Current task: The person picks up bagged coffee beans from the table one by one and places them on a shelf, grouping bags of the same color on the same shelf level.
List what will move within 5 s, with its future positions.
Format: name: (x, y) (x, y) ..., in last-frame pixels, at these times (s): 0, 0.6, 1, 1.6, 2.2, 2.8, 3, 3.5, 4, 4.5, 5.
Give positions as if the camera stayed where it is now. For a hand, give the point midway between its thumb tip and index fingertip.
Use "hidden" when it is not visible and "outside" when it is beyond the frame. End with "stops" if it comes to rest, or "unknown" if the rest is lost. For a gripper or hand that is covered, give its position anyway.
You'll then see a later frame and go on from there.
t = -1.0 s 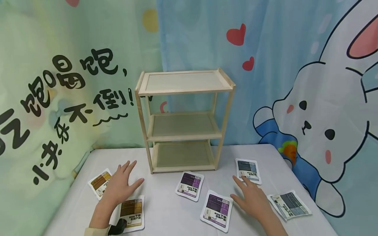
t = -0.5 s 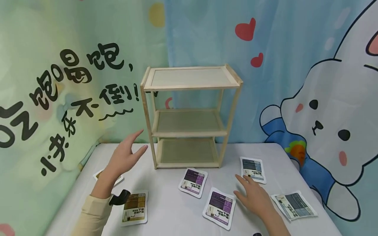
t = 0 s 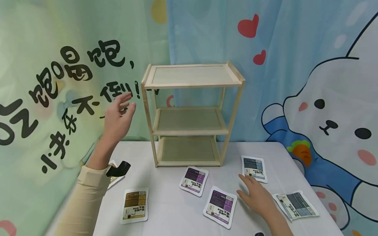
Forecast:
blue-gray coffee bag: (254, 168) (254, 168) (254, 168) (254, 168) (254, 168) (253, 169) (252, 169) (246, 167) (241, 164) (238, 160) (227, 141)
left hand: (150, 100) (155, 74) (160, 80) stops
right hand: (247, 179) (246, 178) (248, 179) (247, 181) (258, 166) (261, 164) (260, 164) (255, 162) (249, 159) (246, 155) (235, 136)

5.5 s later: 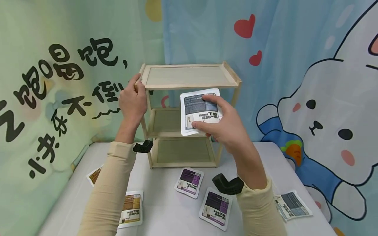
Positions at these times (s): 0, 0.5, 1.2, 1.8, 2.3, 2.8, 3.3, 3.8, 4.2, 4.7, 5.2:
blue-gray coffee bag: (201, 112) (188, 74) (164, 67) (158, 71) (157, 74) (162, 75) stops
right hand: (210, 110) (197, 75) (179, 68) (174, 70) (175, 72) (184, 72) (199, 76) (224, 96) (242, 117) (262, 137) (278, 152)

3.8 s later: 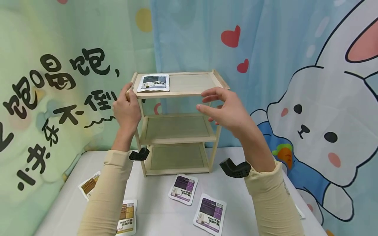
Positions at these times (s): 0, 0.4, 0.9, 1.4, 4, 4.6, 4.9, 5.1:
blue-gray coffee bag: (299, 212) (299, 212) (299, 212) (299, 212) (280, 206) (275, 197) (274, 194) (273, 191)
right hand: (212, 102) (230, 122) (250, 140) (266, 155) (293, 208) (285, 193) (284, 189) (284, 185)

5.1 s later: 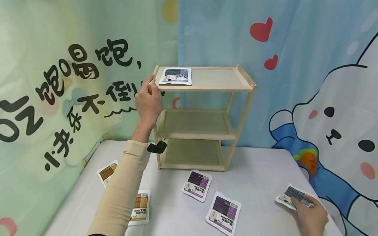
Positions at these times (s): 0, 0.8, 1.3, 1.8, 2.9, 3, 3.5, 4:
blue-gray coffee bag: (297, 199) (276, 160) (264, 147) (257, 138) (232, 81) (229, 79) (222, 67) (221, 68)
right hand: (305, 193) (286, 155) (275, 142) (269, 133) (245, 81) (242, 78) (234, 69) (234, 69)

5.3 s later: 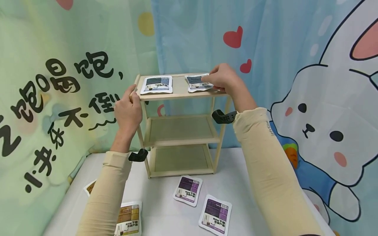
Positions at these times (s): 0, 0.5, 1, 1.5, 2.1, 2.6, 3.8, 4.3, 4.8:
purple coffee bag: (215, 215) (215, 215) (215, 215) (215, 215) (215, 215) (215, 215) (212, 212) (211, 204) (198, 188)
right hand: (216, 81) (218, 77) (225, 97) (233, 143) (242, 180) (238, 200) (225, 199) (223, 193) (211, 178)

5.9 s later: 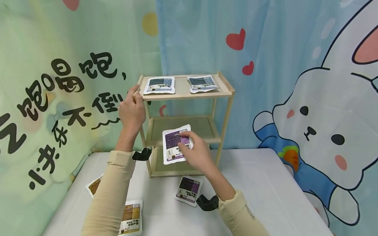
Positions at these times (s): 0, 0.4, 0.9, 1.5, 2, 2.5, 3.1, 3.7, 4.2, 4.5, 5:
purple coffee bag: (178, 144) (174, 131) (168, 122) (164, 122) (164, 125) (162, 128) (162, 130) stops
right hand: (192, 137) (189, 125) (184, 116) (180, 116) (179, 118) (177, 122) (177, 123) (180, 127) (183, 129) (181, 136) (189, 157)

